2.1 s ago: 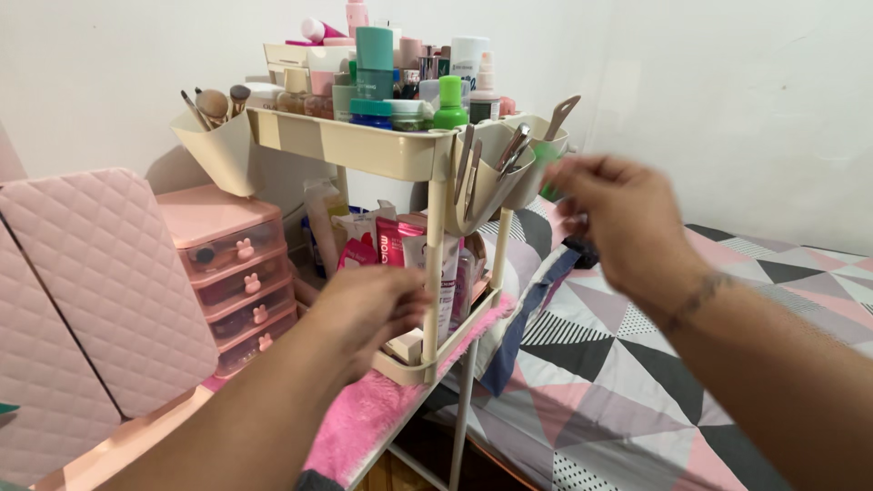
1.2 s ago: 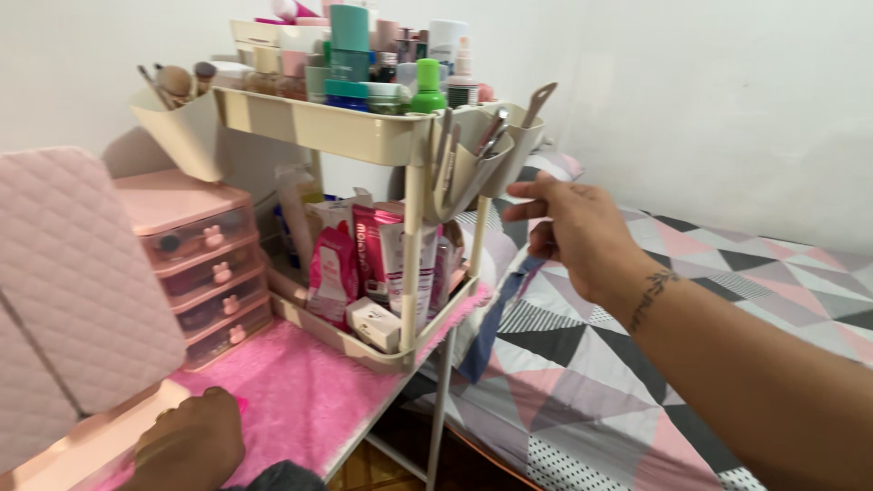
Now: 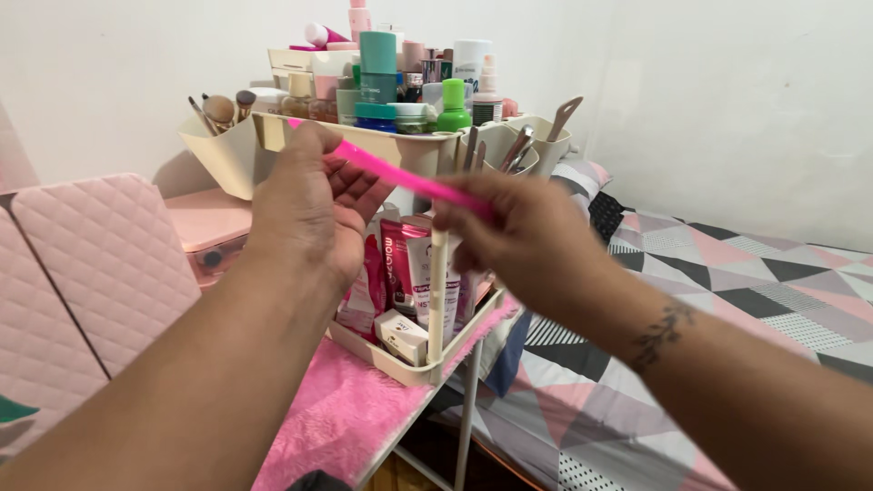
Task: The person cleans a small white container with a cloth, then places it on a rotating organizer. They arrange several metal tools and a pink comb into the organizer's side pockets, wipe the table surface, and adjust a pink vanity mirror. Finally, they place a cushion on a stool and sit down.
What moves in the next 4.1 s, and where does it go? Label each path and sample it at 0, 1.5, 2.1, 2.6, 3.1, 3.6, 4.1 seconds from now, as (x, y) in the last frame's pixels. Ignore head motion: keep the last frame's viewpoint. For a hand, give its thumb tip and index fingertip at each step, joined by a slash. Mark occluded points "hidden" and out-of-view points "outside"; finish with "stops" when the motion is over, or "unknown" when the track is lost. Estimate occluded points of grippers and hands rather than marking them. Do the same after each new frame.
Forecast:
pink comb: (396, 175) (551, 146) stops
dark gray cloth: (316, 483) (316, 483) outside (334, 398) outside outside outside
left hand: (323, 125)/(336, 142) (336, 382)/(321, 366) (283, 443)/(303, 448) (331, 358)/(305, 363) outside outside outside
right hand: (442, 225)/(427, 203) (539, 159)/(556, 116) (456, 382)/(445, 375) (431, 472)/(395, 412) (442, 460)/(413, 413) (417, 482)/(383, 439) (361, 469)/(352, 458)

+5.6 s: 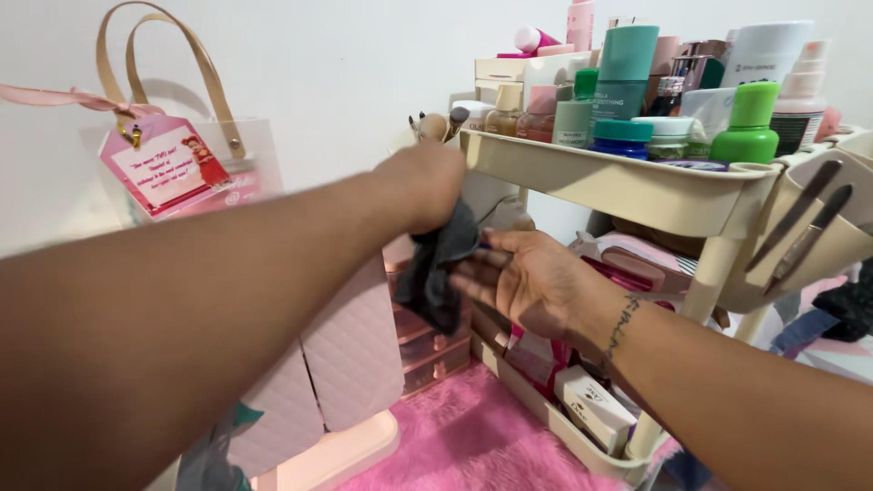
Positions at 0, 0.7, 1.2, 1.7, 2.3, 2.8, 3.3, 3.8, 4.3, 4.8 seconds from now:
dark gray cloth: (439, 266) (509, 337) (547, 442) outside outside outside outside (686, 440) outside outside
left hand: (431, 208)/(441, 197) (471, 221)/(468, 250) (563, 298)/(568, 318) (810, 307)/(840, 304) (609, 264)/(678, 300) (635, 340)/(657, 364) (621, 367)/(612, 328) (544, 309)/(546, 319) (517, 414)/(515, 400) outside/(466, 484)
right hand: (498, 238)/(483, 241) (527, 267)/(475, 318) (681, 410)/(663, 429) outside outside outside outside outside/(854, 418) (789, 398)/(747, 377) outside/(711, 462)

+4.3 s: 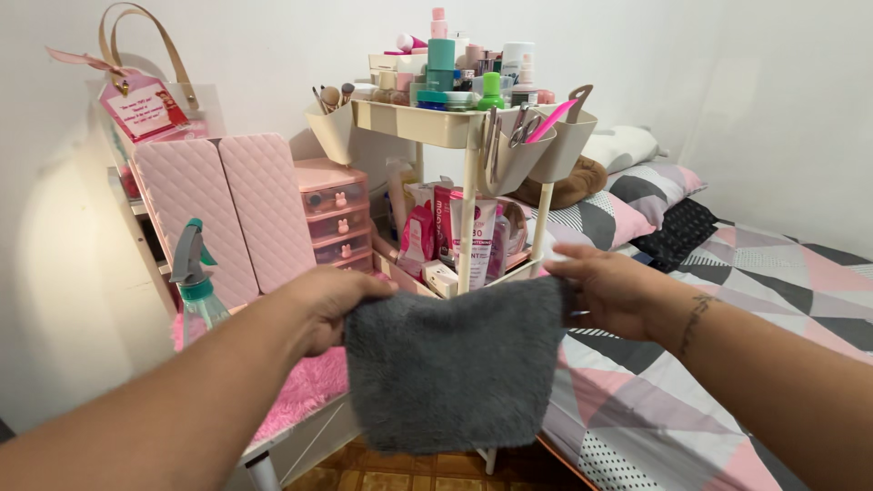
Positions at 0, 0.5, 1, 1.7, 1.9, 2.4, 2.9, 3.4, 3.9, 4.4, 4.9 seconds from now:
dark gray cloth: (454, 366) (439, 357) (441, 322) (420, 302) (337, 383) (430, 267) (278, 460) (315, 405) (201, 426) (71, 470) outside
teal spray bottle: (199, 293) (199, 293) (199, 293) (194, 316) (177, 314) (107, 318) (91, 352) outside hidden hidden hidden
left hand: (394, 281)/(397, 281) (371, 343)/(365, 337) (384, 241)/(395, 270) (249, 301)/(221, 282) (234, 288)/(211, 272) (196, 263)/(201, 252) (174, 273)/(175, 282) outside outside unknown
right hand: (549, 260)/(539, 259) (512, 315)/(520, 313) (457, 307)/(451, 316) (429, 301)/(432, 281) (359, 406)/(340, 395) (430, 273)/(425, 271) (292, 464)/(258, 475) (327, 371)/(323, 385) (223, 384)/(210, 392) (110, 414)/(100, 422) outside

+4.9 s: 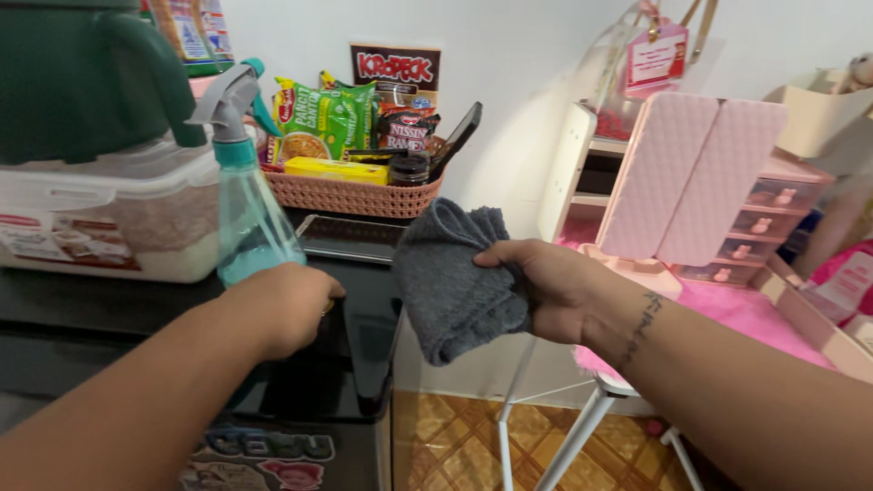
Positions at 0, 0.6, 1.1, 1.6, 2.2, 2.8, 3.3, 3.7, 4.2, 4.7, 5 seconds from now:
dark gray cloth: (457, 280) (370, 284) (359, 337) hidden hidden hidden hidden hidden hidden hidden hidden
left hand: (304, 319)/(333, 295) (306, 344)/(299, 330) (450, 274)/(454, 267) (669, 308)/(672, 295) (785, 210)/(780, 198) outside (762, 170)/(761, 163) (847, 138)/(832, 139) outside outside outside
right hand: (480, 257)/(462, 265) (400, 273)/(394, 275) (474, 267)/(461, 284) (684, 280)/(676, 289) (831, 263)/(814, 259) (835, 261)/(810, 268) (858, 273)/(830, 284) (838, 266)/(805, 279) outside outside outside

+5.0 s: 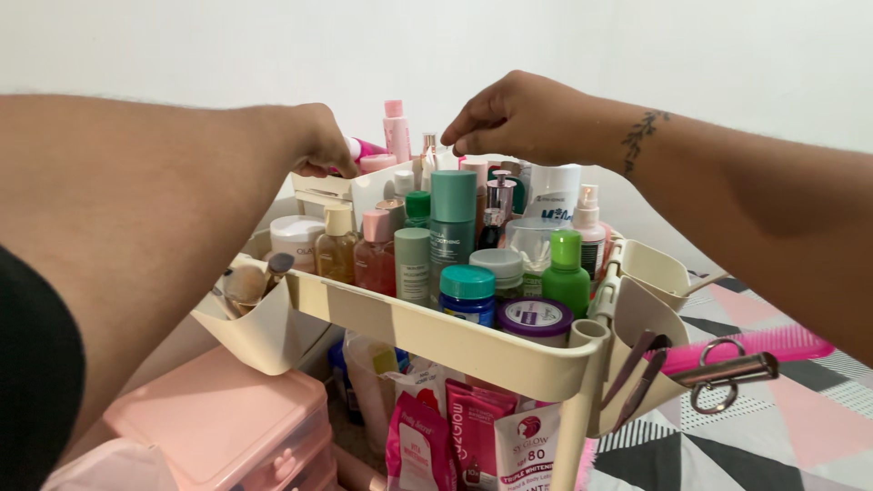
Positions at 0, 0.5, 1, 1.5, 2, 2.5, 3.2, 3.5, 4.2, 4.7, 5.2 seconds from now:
magenta bottle with white cap: (366, 147) (360, 148) (350, 134) (365, 131) (371, 128) (373, 129) (373, 129) (373, 129) hidden hidden hidden
left hand: (402, 204)/(367, 183) (398, 170)/(367, 141) (390, 115)/(372, 94) (406, 113)/(392, 97) (391, 156)/(406, 67) (382, 126)/(382, 111) (309, 183)/(277, 191) outside unknown
right hand: (431, 148)/(422, 142) (435, 144)/(422, 141) (435, 147)/(422, 146) (439, 146)/(426, 145) (438, 149)/(425, 148) (400, 141)/(385, 138) (296, 231)/(261, 214) outside unknown

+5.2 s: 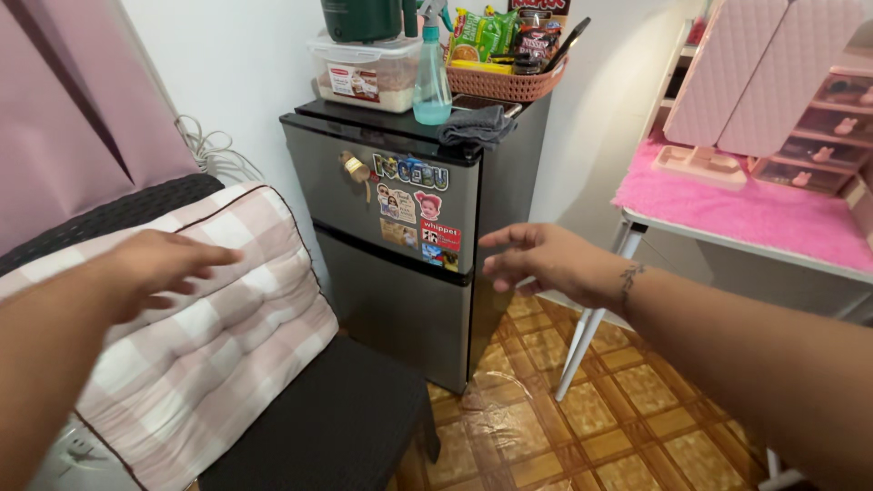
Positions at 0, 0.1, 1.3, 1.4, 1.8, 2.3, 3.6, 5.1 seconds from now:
black plastic chair: (321, 416) (321, 416) (323, 418) (327, 419) (351, 433) (436, 442) (545, 454) outside
pink and white checked cushion: (198, 334) (198, 334) (182, 317) (183, 320) (182, 336) (269, 445) (530, 432) (589, 349)
left hand: (240, 255)/(221, 264) (215, 254)/(180, 263) (189, 301)/(162, 318) (189, 306)/(162, 322) (153, 310)/(129, 329) (264, 384)/(238, 402) (406, 342)/(448, 311) (534, 249)/(561, 228)
right hand: (495, 265)/(485, 249) (500, 275)/(491, 260) (479, 344)/(481, 340) (477, 351)/(478, 346) (461, 379)/(459, 374) (520, 420)/(513, 415) outside (803, 334)/(759, 310)

